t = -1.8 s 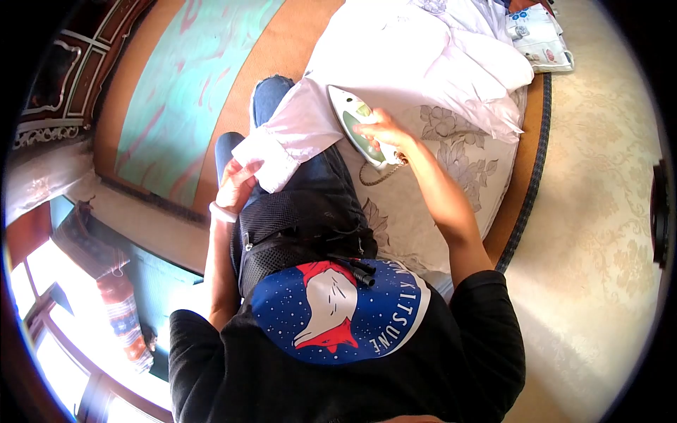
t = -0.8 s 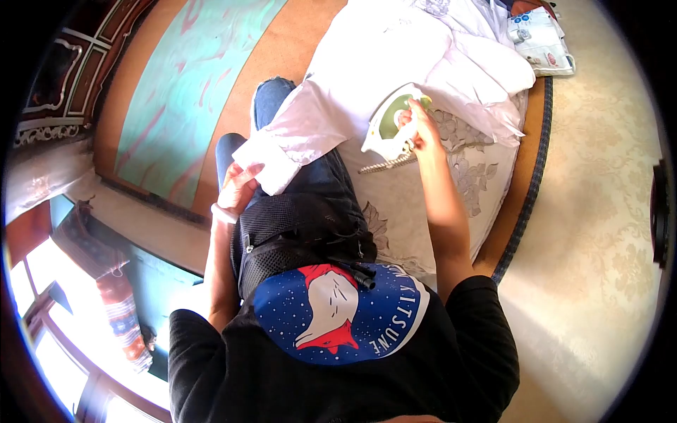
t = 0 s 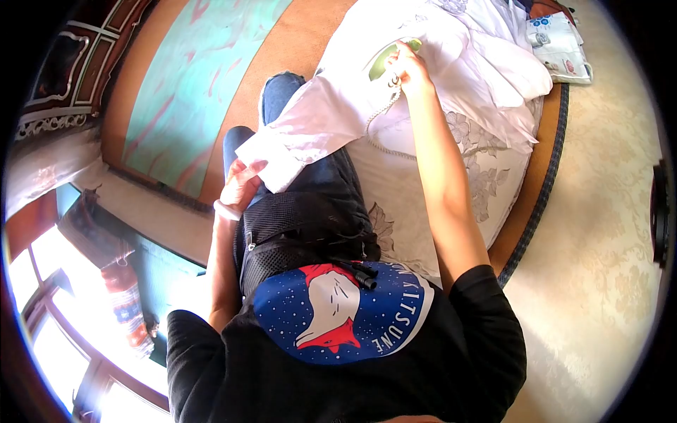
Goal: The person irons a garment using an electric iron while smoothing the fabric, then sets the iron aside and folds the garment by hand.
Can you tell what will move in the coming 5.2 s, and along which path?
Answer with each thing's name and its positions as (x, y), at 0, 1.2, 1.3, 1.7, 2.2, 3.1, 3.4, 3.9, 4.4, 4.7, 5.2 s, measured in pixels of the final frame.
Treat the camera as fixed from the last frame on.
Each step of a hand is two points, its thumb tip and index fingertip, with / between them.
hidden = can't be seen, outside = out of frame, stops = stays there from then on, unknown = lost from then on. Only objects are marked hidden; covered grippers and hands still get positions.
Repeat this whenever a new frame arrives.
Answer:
green and white electric iron: (389, 67) (423, 138) (430, 146) (469, 197) (498, 221) stops
white long-sleeved shirt: (418, 74) (410, 69) (411, 71) (425, 76) (439, 79) (512, 87) (478, 108) (471, 118) (469, 113) (468, 99) (477, 102)
left hand: (262, 162)/(265, 143) (259, 168)/(264, 148) (260, 168)/(265, 148) (263, 171)/(266, 150) (262, 168)/(265, 146) (434, 86)/(432, 66) (374, 131)/(376, 126) (347, 132)/(341, 113) (358, 134)/(350, 111) (349, 107)/(339, 79) (353, 102)/(353, 78)
right hand: (396, 42)/(396, 50) (432, 118)/(433, 122) (441, 128)/(441, 131) (483, 187)/(478, 190) (456, 133)/(454, 135) (576, 113)/(573, 110) (505, 126)/(503, 127) (493, 151)/(494, 154) (477, 90)/(475, 83) (493, 73)/(498, 71) (427, 128)/(431, 109)

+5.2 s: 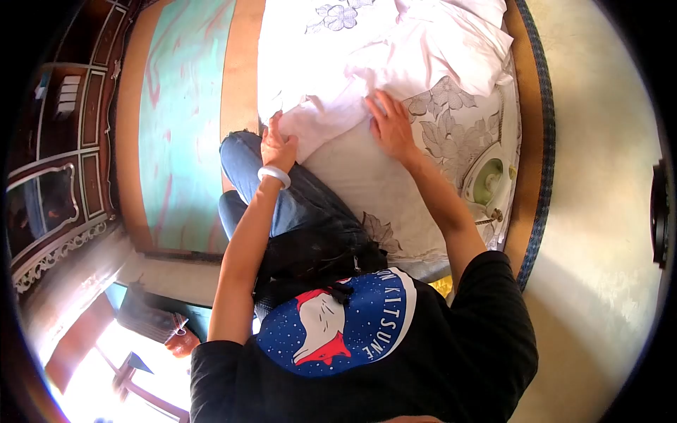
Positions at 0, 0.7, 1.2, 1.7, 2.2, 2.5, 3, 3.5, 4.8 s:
green and white electric iron: (489, 183) (489, 183) (485, 183) (466, 176) (367, 146) (357, 163) (346, 176) (351, 173) (381, 154)
white long-sleeved shirt: (413, 63) (397, 62) (395, 70) (385, 72) (383, 69) (386, 75) (376, 83) (381, 82) (380, 76)
left hand: (291, 135)/(279, 112) (280, 126)/(275, 114) (323, 167)/(315, 136) (317, 178)/(310, 151) (311, 164)/(313, 158) (311, 167)/(308, 150) (302, 161)/(292, 151) (287, 146)/(266, 129) (298, 153)/(301, 148)
right hand: (376, 119)/(369, 99) (346, 155)/(332, 140) (504, 167)/(515, 165) (481, 166)/(479, 168) (360, 128)/(369, 126) (352, 155)/(365, 154) (340, 175)/(357, 169) (348, 170)/(362, 167) (378, 141)/(387, 143)

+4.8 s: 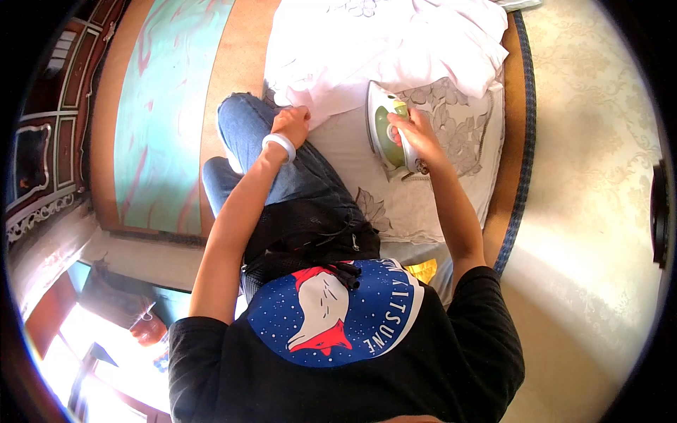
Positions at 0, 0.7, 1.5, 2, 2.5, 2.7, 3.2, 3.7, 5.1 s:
green and white electric iron: (390, 129) (391, 125) (372, 131) (405, 113) (402, 89) (390, 91) (350, 138) (371, 127) (361, 143)
left hand: (305, 120)/(307, 116) (322, 124)/(323, 120) (319, 138)/(321, 119) (320, 137)/(322, 116) (319, 139)/(322, 121) (319, 139)/(322, 121) (317, 139)/(318, 120) stops
right hand: (390, 116)/(396, 120) (400, 110)/(401, 114) (372, 122)/(380, 127) (412, 91)/(411, 98) (417, 64)/(414, 71) (406, 64)/(402, 74) (350, 129)/(355, 133) (372, 113)/(377, 120) (361, 135)/(368, 138)

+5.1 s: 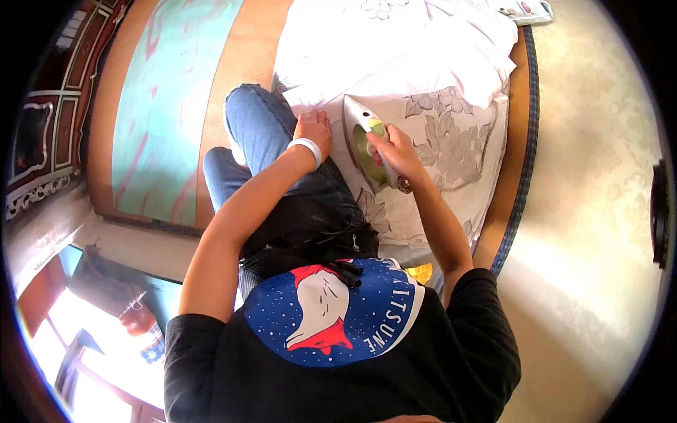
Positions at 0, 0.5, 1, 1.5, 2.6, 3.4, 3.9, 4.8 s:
green and white electric iron: (369, 143) (405, 111) (365, 112) (398, 88) (385, 125) (393, 116) (365, 149) (423, 108)
right hand: (370, 135)/(376, 139) (417, 91)/(414, 98) (382, 87)/(375, 96) (419, 64)/(410, 72) (392, 106)/(390, 117) (400, 93)/(398, 105) (367, 141)/(370, 146) (432, 83)/(430, 93)

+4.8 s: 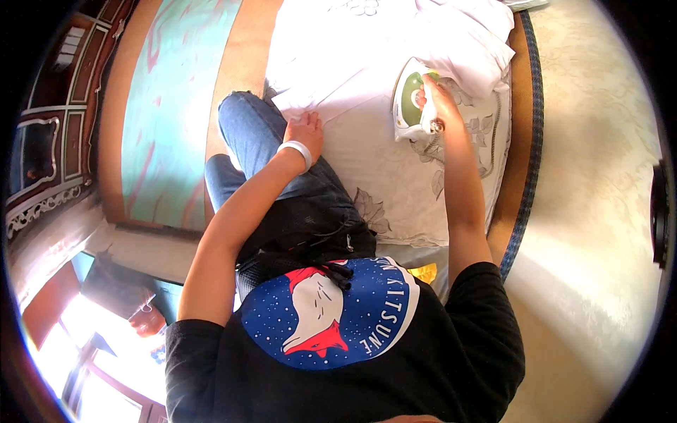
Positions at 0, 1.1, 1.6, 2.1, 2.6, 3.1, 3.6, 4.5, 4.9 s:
green and white electric iron: (416, 102) (416, 143) (417, 143) (430, 152) stops
white long-sleeved shirt: (419, 49) (413, 60) (411, 62) (409, 65) (405, 62) (407, 63) (412, 60) (419, 46) (406, 49)
left hand: (314, 140)/(317, 118) (307, 132)/(304, 125) (287, 99)/(279, 95) (299, 123)/(269, 99) (258, 106)/(263, 97) (270, 78)/(263, 68) (279, 45)/(270, 42) (265, 50)/(259, 56) (267, 52)/(260, 57)
right hand: (423, 75)/(422, 86) (420, 128)/(417, 134) (428, 128)/(424, 136) (460, 121)/(471, 120) (447, 57)/(441, 37) (429, 37)/(425, 29) (459, 39)/(461, 33) (379, 55)/(374, 37) (317, 49)/(316, 44)

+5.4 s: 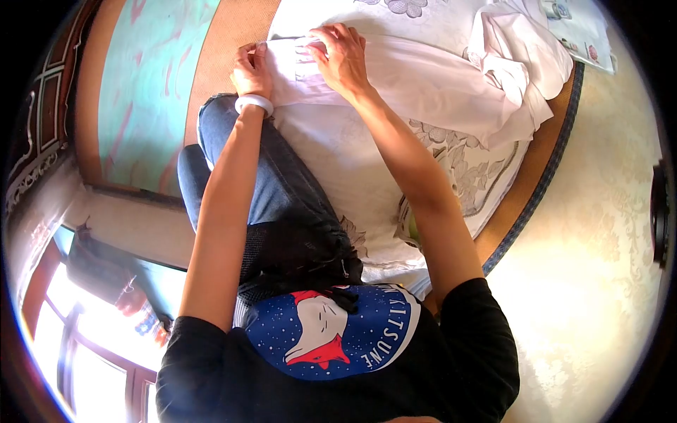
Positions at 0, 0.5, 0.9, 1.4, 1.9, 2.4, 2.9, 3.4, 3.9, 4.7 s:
green and white electric iron: (410, 224) (410, 224) (410, 224) (428, 213) (425, 216) (368, 151) (318, 126) (333, 121) (378, 119) (327, 138)
white long-sleeved shirt: (442, 82) (442, 82) (454, 91) (453, 97) (446, 102) stops
left hand: (264, 45)/(255, 48) (262, 45)/(255, 48) (271, 45)/(259, 32) (301, 70)/(265, 45) (283, 66)/(253, 47) (291, 80)/(277, 48) (288, 76)/(279, 50) (288, 75)/(280, 50) (288, 76)/(280, 49) (267, 63)/(251, 55)
right hand: (310, 49)/(311, 38) (319, 58)/(315, 48) (446, 157)/(467, 147) (440, 200)/(445, 200) (439, 209)/(436, 212) (384, 137)/(380, 140) (316, 116)/(329, 123) (328, 104)/(337, 115) (386, 95)/(385, 104) (330, 132)/(338, 135)

